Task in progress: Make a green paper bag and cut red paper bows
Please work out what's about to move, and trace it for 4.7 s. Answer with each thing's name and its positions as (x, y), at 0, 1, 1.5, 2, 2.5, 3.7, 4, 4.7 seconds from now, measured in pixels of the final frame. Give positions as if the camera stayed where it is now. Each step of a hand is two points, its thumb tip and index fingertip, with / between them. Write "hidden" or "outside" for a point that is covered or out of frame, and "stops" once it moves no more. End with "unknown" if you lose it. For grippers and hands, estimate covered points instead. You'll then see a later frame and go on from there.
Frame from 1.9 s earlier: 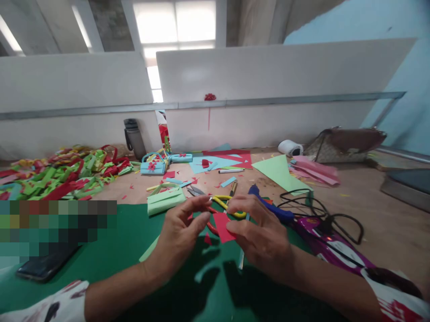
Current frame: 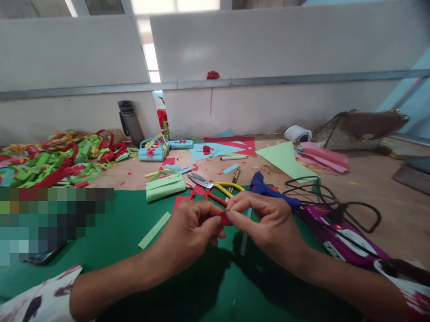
left hand: (227, 219)/(232, 229) (231, 215)/(233, 224) (231, 215)/(232, 228) (225, 217)/(224, 222) (225, 213)/(220, 220) (225, 217)/(224, 223) (223, 214)/(219, 224) (221, 216)/(219, 226)

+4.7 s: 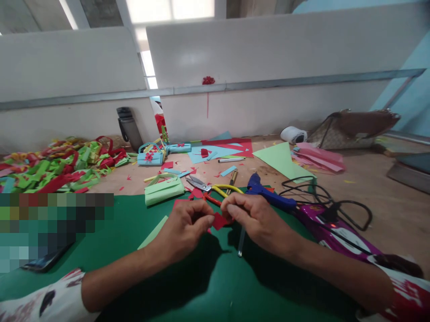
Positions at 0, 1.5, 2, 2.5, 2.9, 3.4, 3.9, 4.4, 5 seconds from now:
small red paper square: (219, 220) (200, 197) (186, 184) (190, 165) (198, 163) stops
scissors with red and yellow handles: (213, 191) (211, 193) (223, 186) (234, 196) (233, 192) (232, 188) (232, 191) (229, 188) (226, 187)
left hand: (217, 218)/(215, 228) (200, 198)/(195, 204) (187, 187)/(179, 188) (191, 166)/(187, 170) (199, 162)/(193, 168) (202, 160)/(197, 166) (197, 161)/(197, 166) (201, 163)/(194, 168) (199, 160)/(193, 167)
right hand: (224, 211)/(225, 225) (221, 206)/(216, 190) (220, 191)/(221, 176) (249, 212)/(221, 203) (239, 204)/(220, 204) (236, 200)/(220, 200) (236, 205)/(221, 204) (234, 199)/(219, 201) (230, 197)/(221, 201)

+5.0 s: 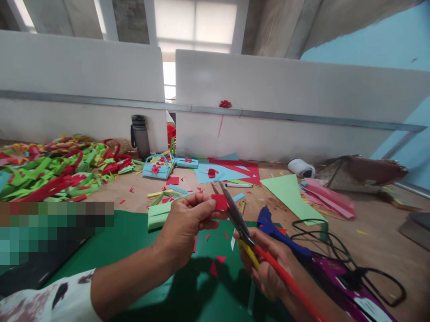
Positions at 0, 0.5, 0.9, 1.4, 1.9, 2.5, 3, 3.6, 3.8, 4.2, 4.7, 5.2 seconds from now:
right hand: (258, 260)/(236, 247) (257, 259)/(235, 247) (257, 260)/(237, 250) (255, 260)/(235, 249) (256, 261)/(235, 249) (255, 262)/(236, 247) (261, 262)/(242, 256) (261, 268)/(238, 254) (255, 269)/(237, 251) (260, 273)/(236, 258) (256, 272)/(235, 251) (256, 275)/(236, 255)

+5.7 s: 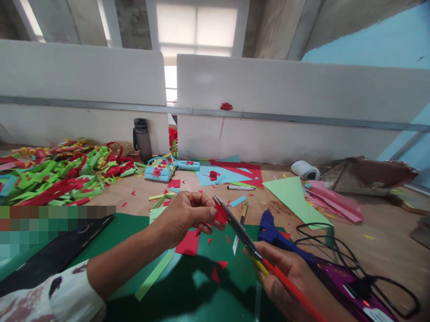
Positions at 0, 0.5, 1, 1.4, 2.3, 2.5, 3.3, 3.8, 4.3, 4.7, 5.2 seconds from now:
small red paper square: (220, 214) (219, 216) (219, 218) (218, 218) (218, 218) (219, 218) (221, 246) (217, 265) (222, 275) (229, 269) (229, 277)
scissors with red and yellow handles: (254, 251) (254, 253) (255, 255) (255, 256) (254, 256) (256, 258) (233, 281) (240, 317) stops
left hand: (221, 212)/(212, 214) (220, 215)/(211, 217) (219, 217)/(210, 218) (220, 216)/(211, 217) (219, 216)/(210, 216) (220, 215)/(211, 215) (224, 251)/(212, 248) (221, 266)/(211, 271) (235, 286)/(226, 295) (224, 265)/(218, 277) (225, 272)/(221, 280)
right hand: (259, 279)/(238, 260) (263, 281)/(243, 272) (263, 286)/(239, 267) (262, 286)/(240, 268) (263, 288)/(246, 276) (263, 283)/(249, 278) (228, 263)/(223, 248) (233, 251)/(234, 268) (230, 279)/(235, 299) (237, 268)/(245, 291) (237, 273)/(234, 294)

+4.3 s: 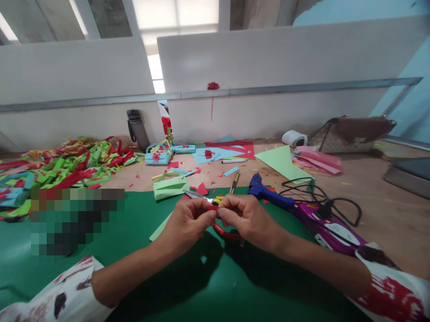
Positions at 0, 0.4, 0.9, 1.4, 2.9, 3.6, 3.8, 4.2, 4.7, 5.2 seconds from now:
left hand: (221, 212)/(216, 220) (212, 199)/(209, 210) (213, 204)/(211, 211) (214, 205)/(212, 211) (218, 209)/(215, 212) (216, 209)/(216, 210) (214, 209)/(214, 209) (214, 211)/(215, 212) (222, 219)/(214, 194) (216, 210)/(219, 213)
right hand: (218, 210)/(223, 222) (223, 203)/(230, 216) (220, 198)/(221, 217) (215, 205)/(221, 222) (223, 203)/(231, 217) (218, 211)/(220, 216) (218, 202)/(220, 212) (218, 206)/(218, 211) (219, 207)/(219, 204) (220, 209)/(219, 205)

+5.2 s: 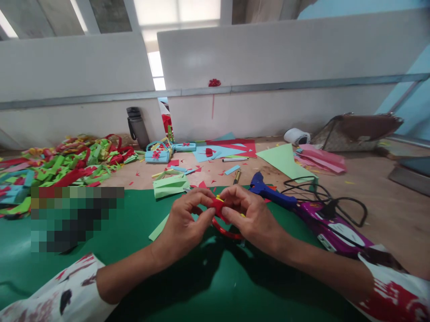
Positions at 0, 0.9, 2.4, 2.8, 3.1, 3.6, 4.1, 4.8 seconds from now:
small red paper square: (218, 207) (217, 209) (216, 211) (214, 211) (214, 209) (219, 213) (219, 216) (221, 225)
left hand: (217, 209)/(220, 212) (214, 203)/(217, 211) (222, 215)/(213, 201) (220, 216)/(215, 200) (220, 217)/(213, 191) (220, 215)/(219, 217) (227, 217)/(225, 219) (222, 205)/(224, 222)
right hand: (221, 209)/(220, 204) (224, 207)/(222, 208) (220, 219)/(216, 218) (222, 210)/(220, 216) (222, 210)/(221, 215) (220, 208)/(221, 214) (218, 210)/(224, 219) (221, 206)/(228, 218)

